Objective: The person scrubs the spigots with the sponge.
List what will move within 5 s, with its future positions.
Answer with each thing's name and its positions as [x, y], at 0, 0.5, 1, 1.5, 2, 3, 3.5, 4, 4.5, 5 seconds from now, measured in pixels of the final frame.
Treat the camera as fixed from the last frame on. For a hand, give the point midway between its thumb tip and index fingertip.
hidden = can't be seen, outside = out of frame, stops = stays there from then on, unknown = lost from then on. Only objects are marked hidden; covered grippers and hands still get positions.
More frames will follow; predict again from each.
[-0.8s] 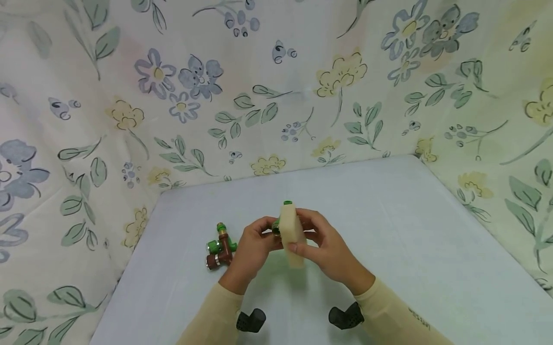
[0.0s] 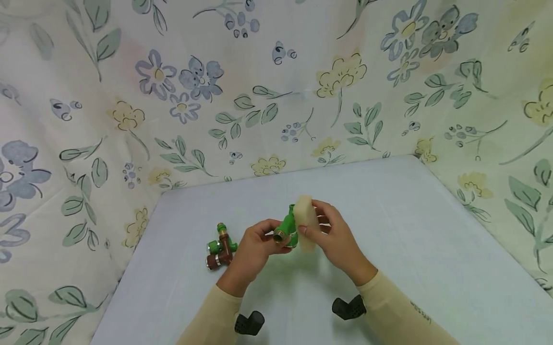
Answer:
green spigot: [287, 226] [282, 222] [277, 214] [281, 217] [278, 214] [280, 217] [276, 207] stops
pale yellow sponge: [305, 223] [296, 231] [298, 230] [296, 234] [295, 238] [297, 238] [292, 241] [295, 236] [296, 237] [291, 241]
left hand: [288, 234] [286, 232] [279, 224] [281, 225] [279, 225] [281, 227] [276, 218] [279, 222] stops
right hand: [304, 215] [295, 223] [296, 225] [294, 227] [293, 230] [294, 227] [290, 234] [292, 228] [293, 229] [289, 233]

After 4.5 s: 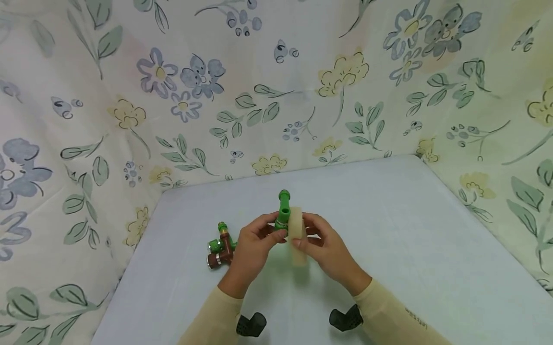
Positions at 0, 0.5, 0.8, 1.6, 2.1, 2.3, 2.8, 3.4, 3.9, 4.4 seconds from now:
green spigot: [283, 211] [279, 210] [286, 218] [269, 222] [268, 224] [269, 223] [264, 220] [269, 226] [265, 223] [269, 225]
left hand: [284, 223] [281, 222] [283, 228] [277, 226] [276, 226] [276, 224] [274, 223] [277, 229] [274, 224] [273, 227]

